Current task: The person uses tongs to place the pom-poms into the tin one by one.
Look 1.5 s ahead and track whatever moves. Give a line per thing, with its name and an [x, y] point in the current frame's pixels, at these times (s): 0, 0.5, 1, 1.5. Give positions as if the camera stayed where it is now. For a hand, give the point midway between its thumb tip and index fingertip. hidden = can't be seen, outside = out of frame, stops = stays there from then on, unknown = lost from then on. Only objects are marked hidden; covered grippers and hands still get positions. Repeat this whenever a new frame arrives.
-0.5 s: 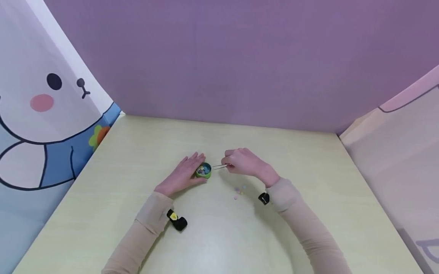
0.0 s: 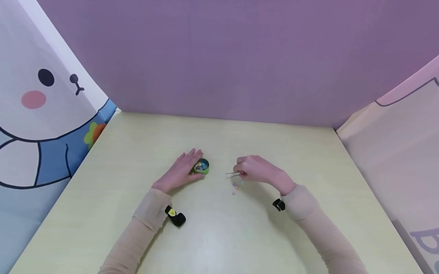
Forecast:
small metal tongs: [234, 174] [240, 182] [240, 182] [239, 178]

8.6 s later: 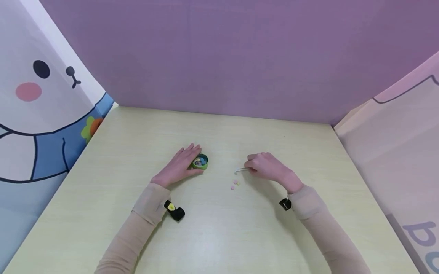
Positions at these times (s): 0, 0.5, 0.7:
small metal tongs: [244, 170] [229, 159] [223, 158]
mint green pom-pom: [237, 171] [222, 161] [216, 160]
right hand: [251, 170] [239, 160] [233, 158]

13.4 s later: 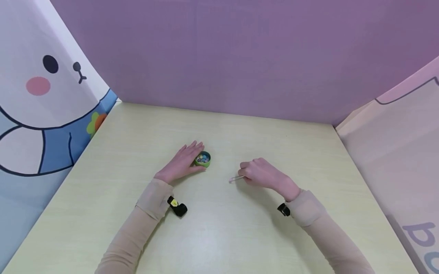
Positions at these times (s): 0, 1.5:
small metal tongs: [237, 178] [217, 158]
pink pom-pom: [230, 180] [209, 161]
right hand: [244, 177] [225, 158]

